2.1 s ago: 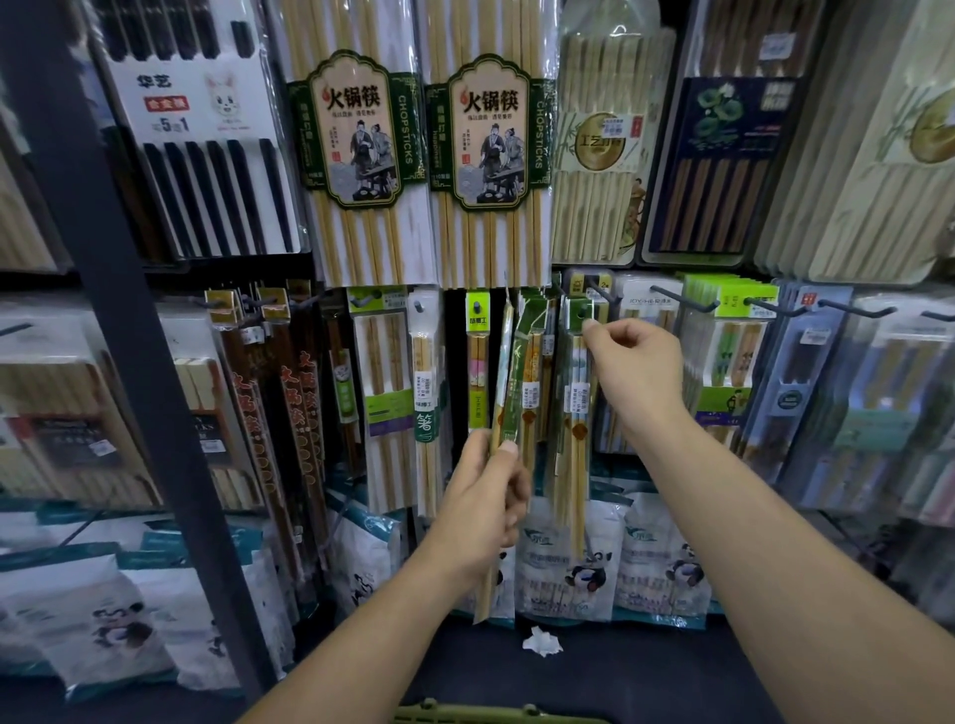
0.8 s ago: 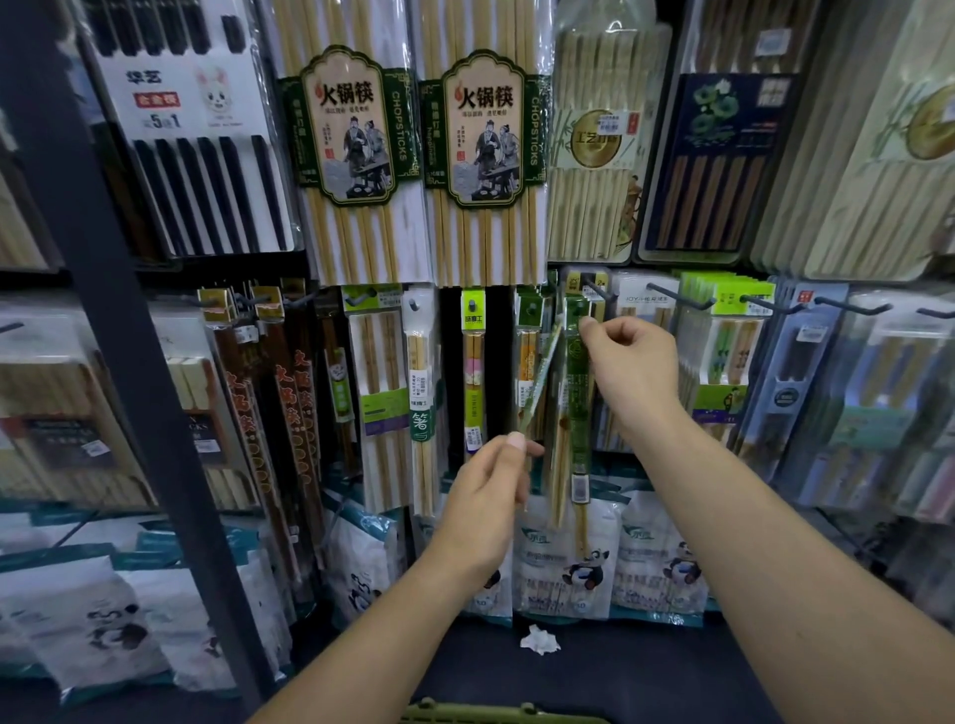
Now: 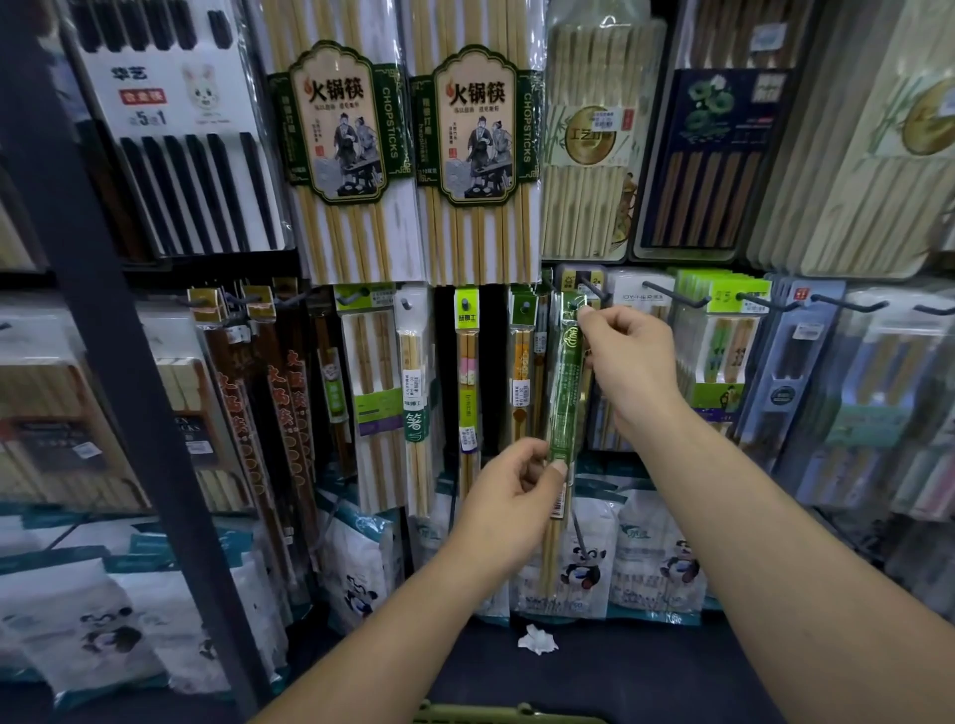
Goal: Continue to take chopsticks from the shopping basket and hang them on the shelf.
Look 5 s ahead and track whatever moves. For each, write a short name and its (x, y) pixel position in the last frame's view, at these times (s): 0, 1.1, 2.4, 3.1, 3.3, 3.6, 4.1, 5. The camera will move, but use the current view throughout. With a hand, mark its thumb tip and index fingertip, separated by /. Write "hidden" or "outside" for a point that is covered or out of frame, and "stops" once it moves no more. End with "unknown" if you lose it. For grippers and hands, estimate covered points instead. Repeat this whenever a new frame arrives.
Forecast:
green-backed chopstick pack with blue label: (561, 440) (556, 393) hidden hidden hidden hidden hidden hidden
left hand: (563, 459)/(565, 458) (553, 401)/(532, 381) outside outside outside outside outside outside
right hand: (584, 309)/(578, 338) (564, 360)/(575, 339) outside outside outside outside outside outside

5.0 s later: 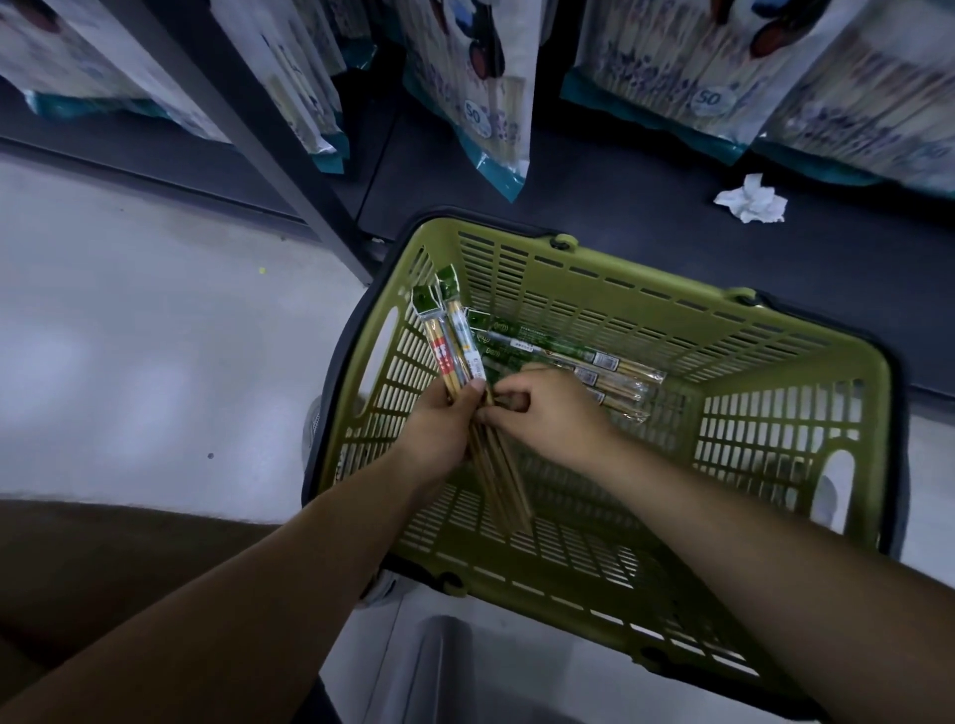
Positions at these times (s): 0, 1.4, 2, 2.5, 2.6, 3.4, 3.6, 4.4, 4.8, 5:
bunch of green-topped chopstick packs: (475, 403) (480, 388) (471, 396) (469, 394) (470, 393) (464, 392) (473, 385) (466, 391) (468, 390) (494, 384)
left hand: (474, 379)/(488, 384) (482, 371)/(489, 367) (485, 365)/(480, 366) (484, 366)/(481, 366) (484, 367)/(480, 367) (487, 367)/(481, 367) (483, 364)/(484, 356) (485, 362)/(477, 363) (492, 371)/(484, 371) (513, 359)/(502, 351)
right hand: (475, 411)/(496, 414) (508, 407)/(510, 398) (567, 390)/(566, 362) (564, 389)/(560, 365) (567, 394)/(562, 363) (526, 374)/(524, 372) (478, 391)/(490, 399) (536, 412)/(549, 391) (527, 417)/(530, 411) (522, 396)/(522, 385)

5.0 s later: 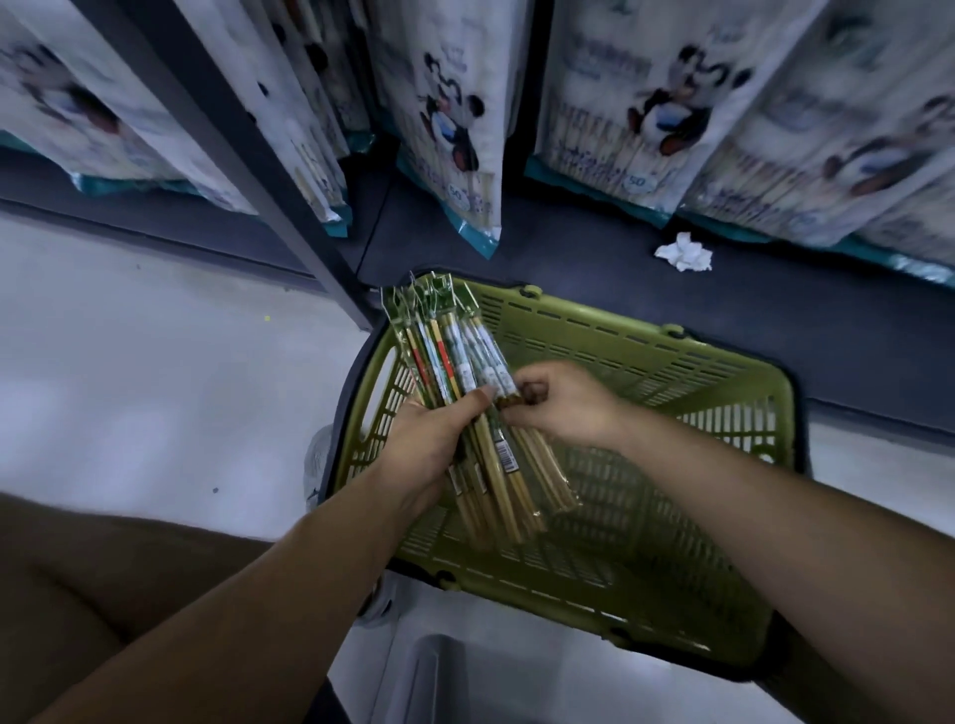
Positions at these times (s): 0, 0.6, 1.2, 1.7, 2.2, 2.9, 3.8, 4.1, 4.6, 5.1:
bunch of green-topped chopstick packs: (477, 411) (702, 224) hidden hidden hidden hidden hidden hidden hidden hidden
left hand: (492, 389)/(484, 383) (801, 218)/(777, 122) unknown
right hand: (501, 420)/(501, 411) (812, 263)/(739, 256) unknown

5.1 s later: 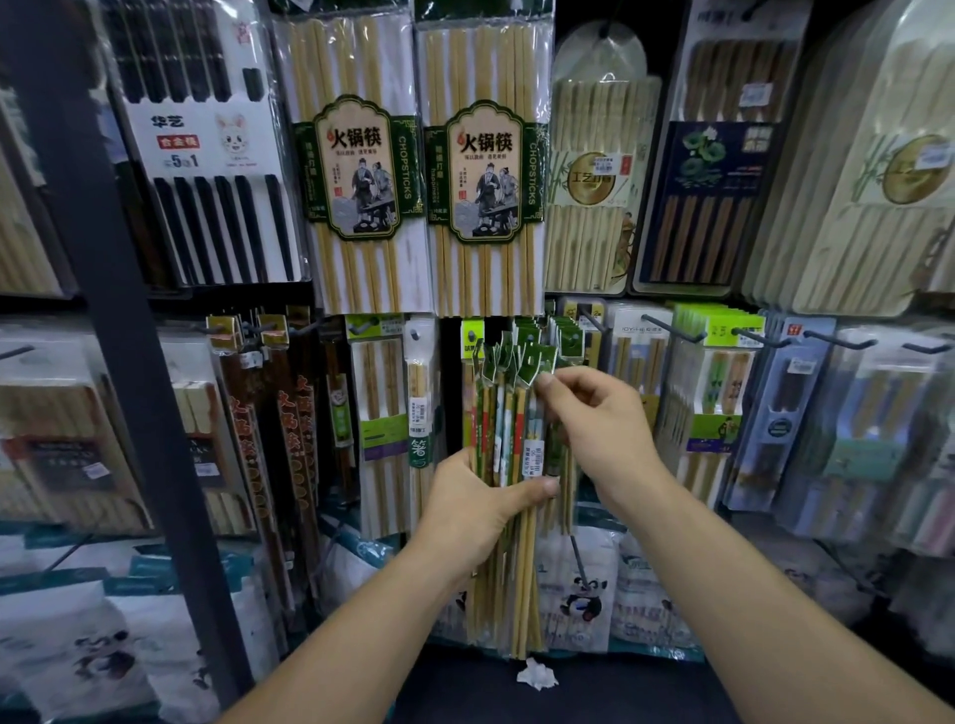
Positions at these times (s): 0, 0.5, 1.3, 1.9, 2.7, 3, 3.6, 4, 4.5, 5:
bunch of green-topped chopstick packs: (504, 496) (492, 503) (490, 500) (492, 498) (486, 513) (493, 515) (503, 512) (493, 515) stops
chopstick pack with pale blue label: (531, 493) (581, 465) (566, 459) (570, 430) hidden hidden hidden hidden hidden hidden
chopstick pack with red label: hidden (516, 506) (514, 500) (517, 498) (575, 466) (577, 464) hidden hidden hidden hidden
chopstick pack with red label: hidden hidden hidden hidden hidden hidden (528, 512) (533, 495) (577, 457) (579, 446)
left hand: (557, 482)/(531, 453) (527, 462)/(518, 459) (532, 468)/(517, 456) (537, 471)/(521, 457) (508, 456)/(504, 472) (517, 469)/(516, 456) (537, 472)/(525, 450) (525, 463)/(507, 437) (520, 470)/(505, 456) (521, 472)/(506, 458)
right hand: (542, 375)/(533, 390) (586, 341)/(571, 361) (577, 345)/(569, 370) (567, 359)/(558, 378) (582, 348)/(571, 372) (579, 351)/(572, 375) (530, 390)/(521, 402) (547, 381)/(541, 385) (587, 334)/(575, 370) (586, 339)/(593, 375)

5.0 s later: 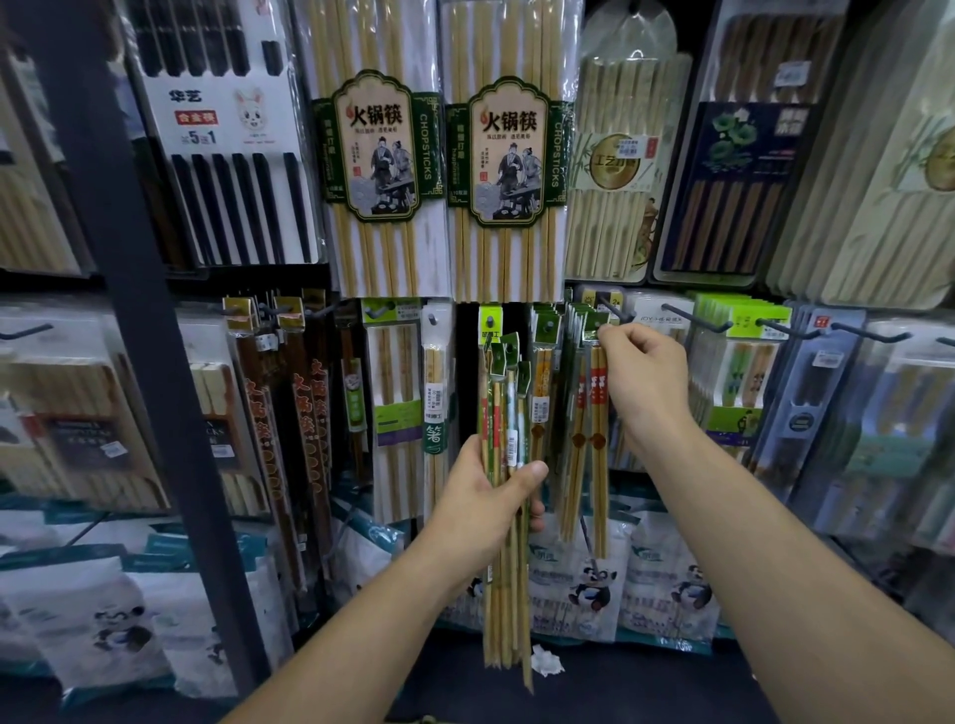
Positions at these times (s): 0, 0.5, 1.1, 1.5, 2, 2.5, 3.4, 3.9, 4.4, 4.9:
bunch of green-topped chopstick packs: (507, 505) (506, 505) (520, 508) (508, 501) (510, 503) (511, 504) (485, 485) (470, 487) (473, 483) (479, 488)
chopstick pack with pale blue label: hidden hidden (546, 531) (591, 463) (585, 434) (595, 432) hidden hidden hidden hidden
chopstick pack with red label: hidden hidden hidden hidden (525, 503) (527, 504) (533, 465) (529, 456) (535, 441) (534, 438)
left hand: (539, 460)/(523, 446) (543, 460)/(524, 443) (578, 463)/(551, 425) (525, 440)/(531, 448) (530, 444)/(534, 447) (532, 444)/(532, 439) (508, 440)/(520, 443) (494, 438)/(505, 437) (500, 441)/(510, 433) (525, 434)/(526, 438)
right hand: (607, 327)/(615, 364) (601, 338)/(601, 369) (561, 379)/(552, 398) (612, 330)/(593, 346) (609, 328)/(602, 354) (603, 339)/(607, 353) (559, 332)/(550, 370) (563, 326)/(571, 379) (561, 327)/(565, 385) (532, 349)/(526, 367)

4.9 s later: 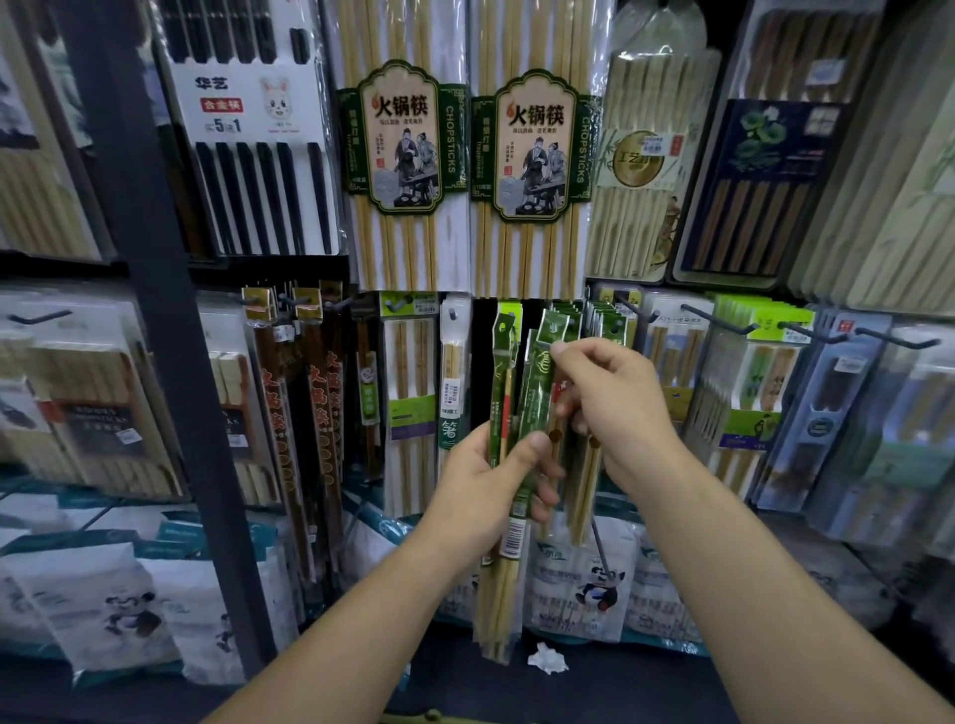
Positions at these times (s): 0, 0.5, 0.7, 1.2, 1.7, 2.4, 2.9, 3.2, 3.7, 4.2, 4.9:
bunch of green-topped chopstick packs: (498, 485) (487, 484) (482, 485) (495, 487) (516, 472) (518, 476) (554, 473) (553, 464) hidden hidden hidden
green-backed chopstick pack: (522, 481) (529, 469) (541, 455) (578, 410) stops
green-backed chopstick pack: hidden (499, 499) (491, 500) (507, 501) (592, 459) (615, 437) hidden hidden hidden hidden hidden
green-backed chopstick pack: hidden hidden hidden hidden hidden hidden (571, 474) (604, 463) (606, 440) (611, 441) hidden
green-backed chopstick pack: hidden hidden hidden hidden hidden hidden hidden hidden (548, 459) (569, 459) (606, 458)
left hand: (546, 432)/(547, 435) (500, 416)/(515, 430) (494, 419)/(506, 446) (518, 426)/(526, 449) (552, 418)/(562, 439) (559, 422)/(549, 440) (582, 430)/(593, 432) (572, 422)/(596, 425) (566, 428)/(589, 435) (589, 422)/(611, 433) (605, 425)/(597, 420)
right hand: (553, 346)/(548, 364) (587, 328)/(577, 365) (586, 324)/(594, 368) (584, 342)/(576, 373) (622, 333)/(603, 355) (624, 332)/(622, 353) (607, 349)/(604, 363) (633, 321)/(620, 347) (632, 331)/(626, 355) (617, 333)/(606, 350) (625, 332)/(635, 359)

